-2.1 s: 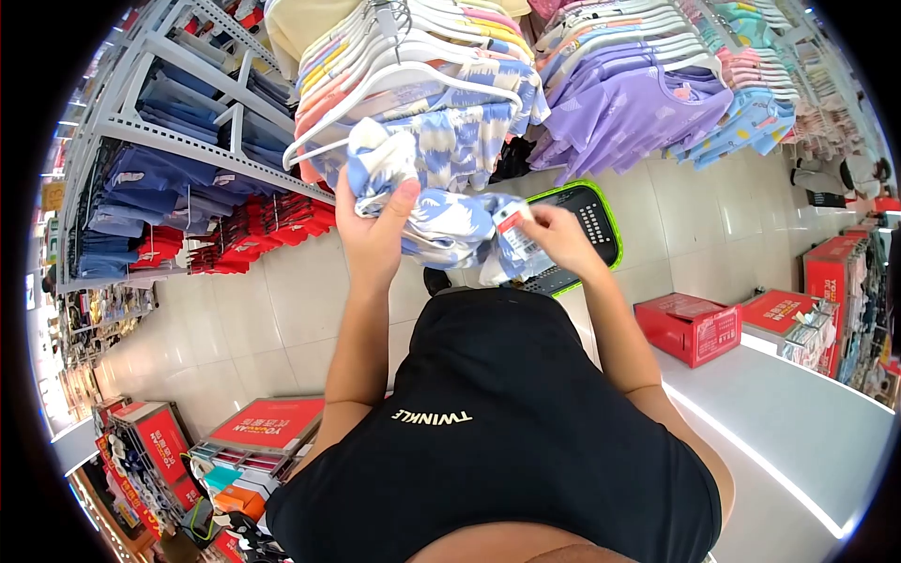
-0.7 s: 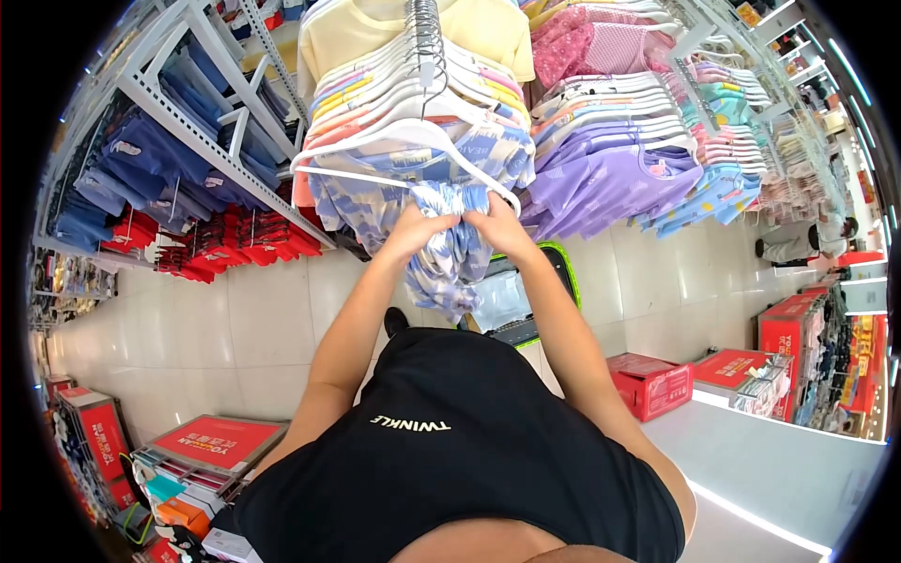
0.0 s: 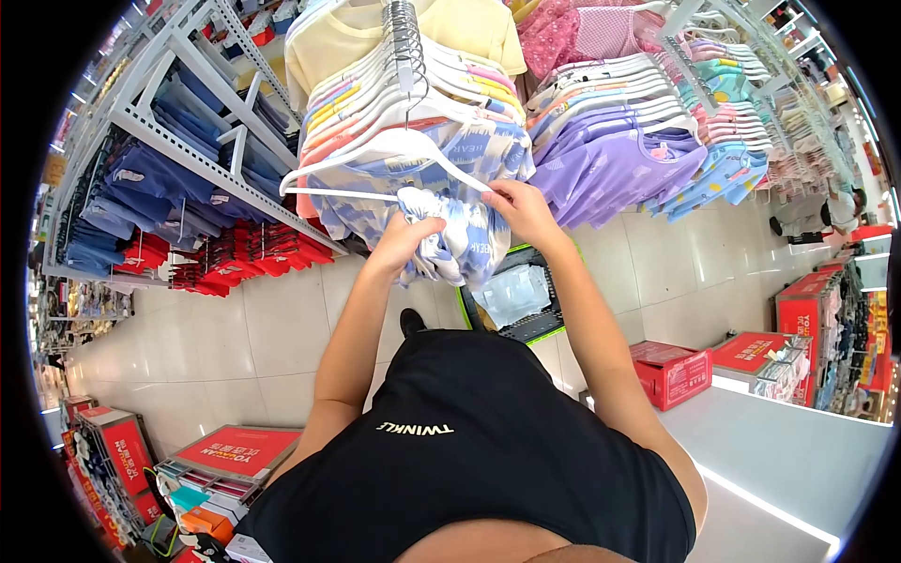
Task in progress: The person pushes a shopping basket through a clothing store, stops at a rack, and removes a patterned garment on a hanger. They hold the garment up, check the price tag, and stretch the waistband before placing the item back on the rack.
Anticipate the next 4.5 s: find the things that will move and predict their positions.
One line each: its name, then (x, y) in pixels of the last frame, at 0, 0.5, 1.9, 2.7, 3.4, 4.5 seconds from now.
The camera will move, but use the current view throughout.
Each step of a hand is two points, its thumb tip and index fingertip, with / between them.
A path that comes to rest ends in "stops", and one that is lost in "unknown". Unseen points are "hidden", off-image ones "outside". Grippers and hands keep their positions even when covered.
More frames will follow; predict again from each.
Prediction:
blue and cream patterned shorts: (467, 236) (394, 237) (525, 274) (575, 280) (616, 273) (623, 265)
blue and cream patterned shirt: (427, 246) (309, 258) (437, 236) (478, 233) (499, 236) (574, 205)
white plastic hanger: (398, 141) (411, 138) (423, 124) stops
left hand: (440, 224)/(441, 208) (331, 283)/(318, 213) (470, 261)/(464, 223) (490, 248)/(497, 222) (496, 224)/(509, 203) (602, 202)/(602, 191)
right hand: (489, 196)/(489, 189) (511, 184)/(519, 166) (556, 301)/(526, 274) (598, 298)/(591, 268) (658, 299)/(663, 289) (629, 258)/(633, 233)

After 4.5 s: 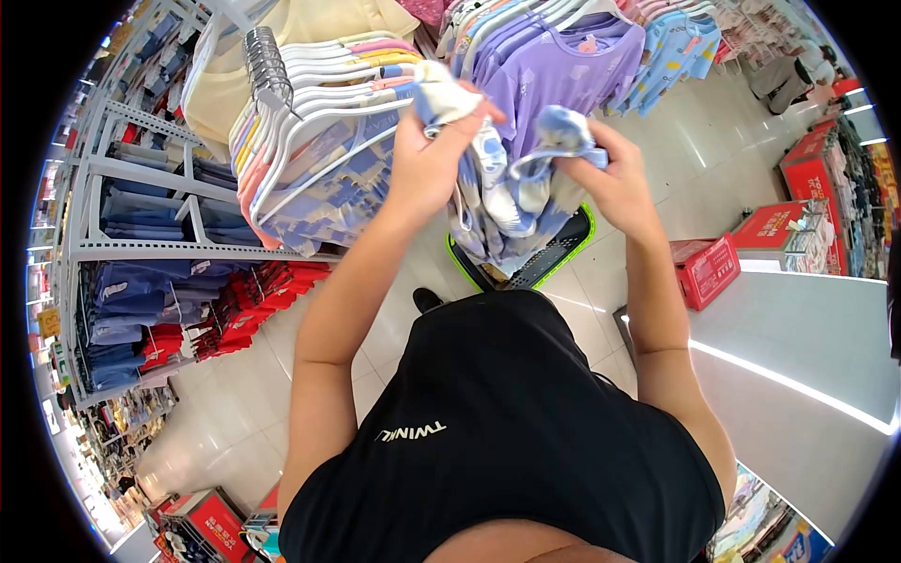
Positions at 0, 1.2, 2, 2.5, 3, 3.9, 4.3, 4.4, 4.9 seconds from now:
blue and cream patterned shorts: (528, 176) (538, 208) (533, 176) (605, 171) (588, 192) (518, 223) (519, 220) (518, 220) (508, 224)
blue and cream patterned shirt: (458, 134) (487, 233) (472, 221) (501, 230) (505, 218) (460, 241) stops
left hand: (488, 116)/(486, 105) (483, 191)/(485, 190) (511, 175)/(518, 144) (528, 190)/(519, 183) (515, 212)/(524, 201) (477, 230)/(482, 217) (484, 239)/(494, 220) (484, 242)/(495, 222) (491, 242)/(488, 223)
right hand: (561, 164)/(556, 135) (566, 188)/(565, 169) (578, 166)/(557, 135) (700, 141)/(696, 118) (635, 170)/(628, 151) (554, 197)/(542, 185) (550, 199)/(541, 188) (547, 202)/(537, 191) (539, 207)/(530, 198)

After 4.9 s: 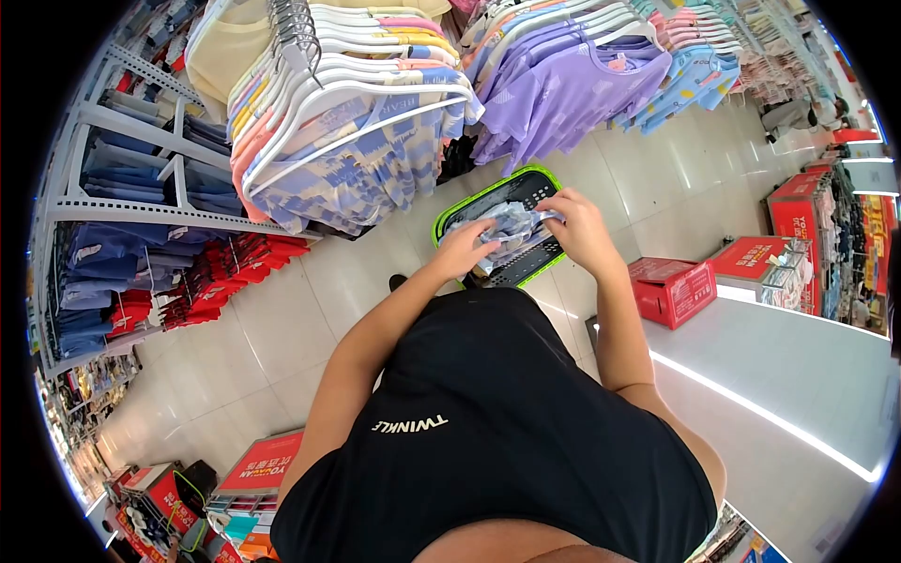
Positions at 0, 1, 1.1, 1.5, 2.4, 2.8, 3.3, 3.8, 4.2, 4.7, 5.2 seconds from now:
blue and cream patterned shorts: (515, 229) (507, 176) (507, 173) (499, 166) (445, 164) (441, 175) (407, 108) (426, 167) (410, 248) (416, 204) (387, 144)
blue and cream patterned shirt: (462, 239) (460, 259) stops
left hand: (492, 244)/(491, 224) (434, 142)/(422, 146) (433, 146)/(408, 156) (406, 125)/(371, 135) (332, 147)/(328, 138) (348, 141)/(344, 121) (239, 56)/(243, 29) (252, 92)/(274, 94) (247, 149)/(236, 175) (268, 159)/(258, 173) (238, 151)/(208, 166)
right hand: (553, 219)/(545, 208) (605, 174)/(623, 176) (607, 161)/(624, 164) (609, 111)/(623, 103) (585, 104)/(611, 93) (556, 82)/(562, 41) (551, 3)/outside (559, 115)/(479, 94) (496, 170)/(509, 184) (512, 114)/(486, 106) (574, 20)/(559, 19)

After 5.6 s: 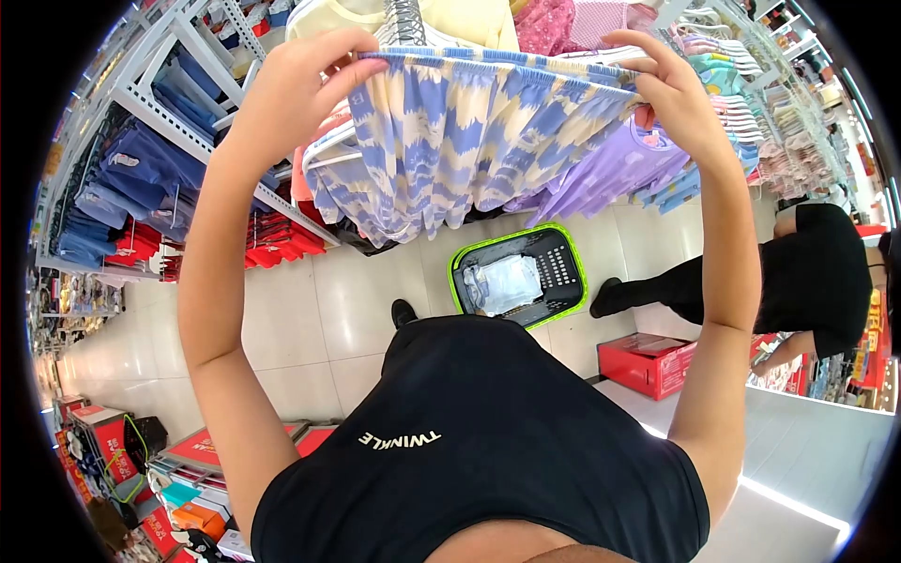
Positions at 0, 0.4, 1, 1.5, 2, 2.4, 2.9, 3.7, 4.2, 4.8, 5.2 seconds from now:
blue and cream patterned shorts: (479, 129) (479, 124) (474, 87) (468, 118) (483, 109) (471, 141) (449, 176) (416, 157) (430, 152) (443, 151) (504, 144)
left hand: (371, 68)/(365, 55) (323, 46)/(328, 37) outside (298, 85)/(299, 75) (327, 34)/(337, 28) (352, 48)/(361, 27) (470, 145)/(466, 97) (386, 91)/(394, 73) (364, 91)/(366, 76) (379, 107)/(355, 63) (407, 61)/outside
right hand: (644, 82)/(613, 56) (671, 89)/(645, 89) (736, 22)/(722, 7) (674, 81)/(677, 87) (682, 67)/(673, 68) (646, 89)/(626, 60) (516, 127)/(475, 99) (483, 147)/(469, 117) (493, 110)/(497, 90) (522, 126)/(517, 61) (654, 75)/(615, 21)

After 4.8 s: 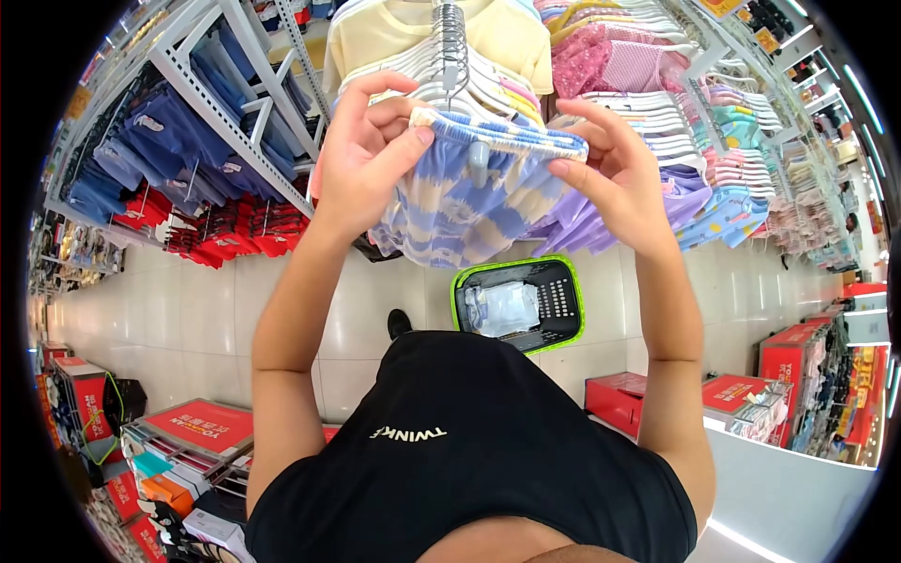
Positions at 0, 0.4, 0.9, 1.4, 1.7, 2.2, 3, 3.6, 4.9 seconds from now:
blue and cream patterned shorts: (479, 183) (543, 192) (484, 254) (499, 285) (480, 245) (461, 211) (465, 220) (456, 219) (445, 235)
white plastic hanger: hidden hidden (453, 122) (446, 121) (454, 129) (456, 145) stops
left hand: (424, 130)/(407, 81) (475, 103)/(483, 37) (441, 137)/(440, 126) (405, 178)/(404, 160) (409, 200)/(409, 188) (402, 227)/(398, 226) (404, 213)/(390, 220) (394, 202)/(386, 199) (384, 214)/(389, 205)
right hand: (555, 170)/(560, 106) (686, 143)/(658, 84) (465, 250)/(456, 222) (478, 281)/(464, 259) (486, 231)/(475, 206) (472, 177)/(449, 162) (492, 205)/(476, 183) (500, 216)/(483, 190) (522, 207)/(519, 200)

